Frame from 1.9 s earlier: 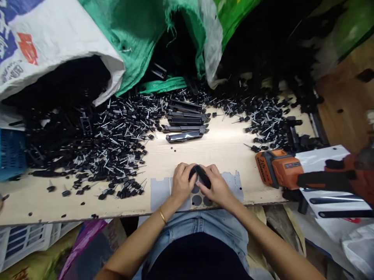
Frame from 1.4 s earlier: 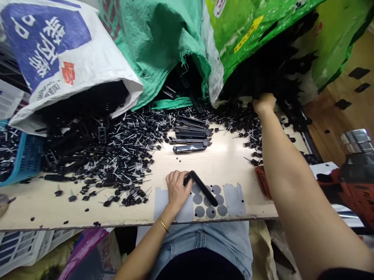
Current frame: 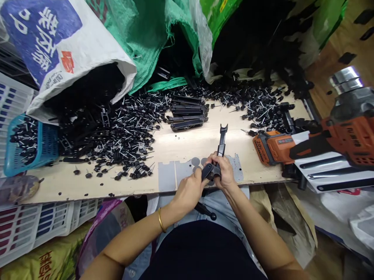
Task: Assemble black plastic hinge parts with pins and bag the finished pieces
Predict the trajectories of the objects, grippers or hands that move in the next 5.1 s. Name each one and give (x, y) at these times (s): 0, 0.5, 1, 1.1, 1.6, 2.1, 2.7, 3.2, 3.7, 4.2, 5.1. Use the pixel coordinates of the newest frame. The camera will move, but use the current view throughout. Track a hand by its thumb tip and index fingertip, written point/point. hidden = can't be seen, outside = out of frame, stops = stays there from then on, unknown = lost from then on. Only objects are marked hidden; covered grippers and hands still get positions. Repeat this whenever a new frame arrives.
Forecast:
black hinge bar with ball-tipped link: (205, 174) (205, 176) (198, 153) (198, 152) (190, 152) (190, 153) (190, 152) (192, 153) (193, 154) (192, 154) (199, 153)
metal pin with black knob: hidden hidden hidden hidden (157, 122) (168, 146) (172, 150) (173, 151) (176, 153) hidden hidden
metal pin with black knob: hidden hidden (242, 115) (235, 103) (217, 139) hidden hidden hidden hidden hidden hidden
left hand: (204, 179)/(201, 177) (200, 180)/(200, 182) (201, 161)/(201, 150) (198, 156)/(198, 144) (157, 126)/(159, 123) (171, 146)/(169, 144) (173, 151)/(174, 148) (174, 154)/(176, 149) (174, 156)/(178, 147) (182, 169)/(175, 152) (195, 159)/(197, 154)
right hand: (212, 155)/(211, 161) (212, 154)/(212, 162) (237, 116)/(238, 114) (233, 106)/(235, 102) (213, 140)/(215, 136) (208, 155)/(203, 152) (209, 160)/(204, 150) (210, 162)/(206, 150) (211, 162)/(207, 151) (188, 158)/(172, 151) (222, 162)/(221, 161)

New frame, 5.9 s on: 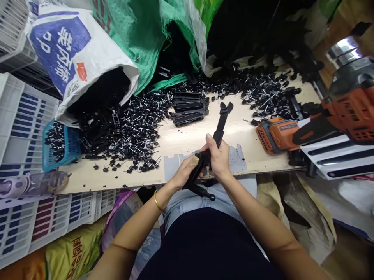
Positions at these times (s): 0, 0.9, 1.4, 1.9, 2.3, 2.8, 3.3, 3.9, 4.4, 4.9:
black hinge bar with ball-tipped link: (196, 173) (195, 175) (199, 151) (201, 208) (188, 170) (195, 133) (192, 122) (193, 127) stops
black forked plastic arm: (219, 132) (217, 136) (220, 125) (214, 205) (192, 168) (205, 130) (200, 120) (197, 123) stops
black plastic channel bar: hidden hidden hidden hidden hidden hidden (220, 97) (218, 145) (216, 144) (214, 154)
left hand: (199, 157)/(206, 164) (194, 156)/(207, 156) (202, 160)/(191, 137) (199, 225)/(209, 200) (186, 175)/(187, 151) (203, 137)/(205, 119) (210, 123)/(204, 102) (124, 106)/(119, 104) (195, 157)/(189, 156) (193, 152)/(192, 149)
right hand: (208, 135)/(205, 148) (201, 140)/(198, 153) (211, 124)/(207, 133) (205, 212)/(215, 209) (189, 163)/(192, 172) (202, 88)/(204, 90) (226, 82)/(225, 86) (221, 137)/(231, 131) (220, 143)/(225, 125) (222, 165)/(220, 163)

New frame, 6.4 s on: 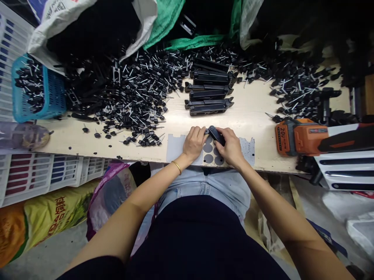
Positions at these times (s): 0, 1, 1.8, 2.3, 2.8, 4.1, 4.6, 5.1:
black plastic channel bar: (217, 135) (217, 135) (218, 136) (223, 142) (223, 139) (214, 145) (209, 152) (209, 150)
short black ball-tipped link: (206, 132) (207, 130) (211, 135) (205, 141) (204, 139) (214, 179) (208, 184) (209, 181)
black forked plastic arm: hidden hidden hidden hidden hidden (251, 117) (240, 124) (242, 122)
left hand: (209, 134)/(207, 129) (214, 134)/(215, 129) (213, 131)/(214, 125) (209, 138)/(213, 123) (206, 136)/(212, 126) (219, 149)/(220, 141) (212, 155)/(215, 148) (210, 153)/(211, 147)
right hand: (217, 140)/(213, 129) (218, 140)/(214, 124) (220, 141)/(217, 123) (232, 119)/(225, 114) unknown

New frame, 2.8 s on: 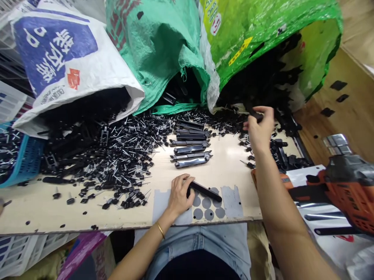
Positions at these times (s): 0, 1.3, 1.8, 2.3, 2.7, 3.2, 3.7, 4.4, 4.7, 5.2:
black plastic channel bar: (206, 191) (198, 201) (194, 209) (194, 206) (199, 215) (202, 216) (193, 192) (195, 189) (194, 189) (190, 186)
short black ball-tipped link: (189, 191) (203, 244) (197, 252) (198, 248) (208, 250) (213, 250) (182, 216) (177, 211) (177, 206) (177, 197)
black forked plastic arm: hidden (223, 180) (216, 186) (217, 184) (222, 186) (224, 185) (223, 191) (212, 194) (222, 198) (222, 198)
left hand: (190, 188)/(194, 178) (203, 206)/(203, 196) (197, 213)/(199, 204) (195, 211)/(196, 204) (204, 224)/(204, 215) (200, 221)/(203, 213) (191, 201)/(193, 191) (187, 189)/(199, 183) (187, 185)/(196, 179) (154, 166)/(152, 161)

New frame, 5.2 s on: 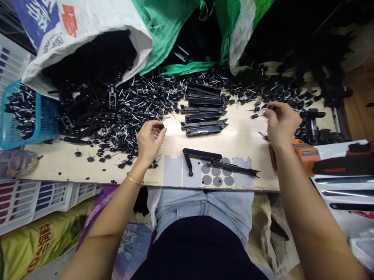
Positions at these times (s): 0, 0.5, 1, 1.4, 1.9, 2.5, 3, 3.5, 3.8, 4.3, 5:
black plastic channel bar: (202, 154) (202, 154) (204, 154) (206, 154) (206, 152) (206, 151) (204, 160) (216, 182) (205, 195) (207, 196) (214, 172)
short black ball-tipped link: (189, 163) (188, 165) (192, 166) (193, 165) (193, 164) (195, 163) (192, 181) (226, 220) (210, 223) (217, 225) (215, 209)
black forked plastic arm: (235, 168) (229, 165) (237, 165) (238, 165) (238, 165) (242, 161) (238, 154) (246, 150) (238, 154) (231, 153) (240, 144)
metal pin with black knob: (161, 127) (178, 144) (184, 150) (187, 151) hidden hidden hidden hidden hidden hidden hidden
metal pin with black knob: (268, 108) (228, 153) hidden hidden hidden hidden hidden hidden hidden hidden hidden
left hand: (166, 131)/(164, 126) (182, 146)/(180, 141) (185, 150)/(185, 147) (187, 150)/(187, 148) (190, 153)/(190, 151) (187, 150)/(191, 149) (210, 167)/(209, 161) (224, 188)/(221, 189) (219, 182)/(221, 181) (210, 172)/(221, 176) (231, 210)/(209, 155)
right hand: (263, 111)/(263, 106) (225, 155)/(228, 152) (222, 157)/(219, 154) (222, 167)/(223, 151) (223, 166)/(225, 150) (225, 161)/(222, 147) (230, 162)/(226, 150) (233, 152)/(229, 166) (225, 160)/(219, 172) (220, 158)/(214, 172) (230, 147)/(222, 158)

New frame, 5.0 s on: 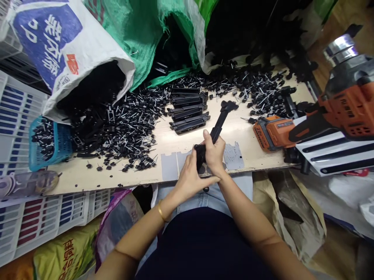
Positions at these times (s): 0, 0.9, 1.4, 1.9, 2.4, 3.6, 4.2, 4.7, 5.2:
black plastic channel bar: (200, 156) (187, 158) (202, 177) (193, 175) (194, 164) (207, 152) (194, 134) (195, 127) (187, 122)
black forked plastic arm: (217, 128) (210, 129) (212, 176) (202, 174) (202, 162) (215, 146) (203, 130) (204, 125) (191, 119)
left hand: (217, 184)/(195, 144) (196, 171)/(183, 137) (192, 186)/(199, 157) (200, 187)/(200, 183) (198, 169)/(192, 172) (213, 155)/(209, 139) (207, 137)/(208, 121) (207, 131)/(209, 116) (140, 119)/(144, 111)
right hand: (207, 130)/(205, 143) (211, 150)/(211, 132) (214, 182)/(220, 174) (195, 185)/(207, 193) (196, 172)/(208, 175) (225, 140)/(219, 135) (182, 89)/(187, 85) (186, 73)/(187, 75) (208, 122)/(214, 119)

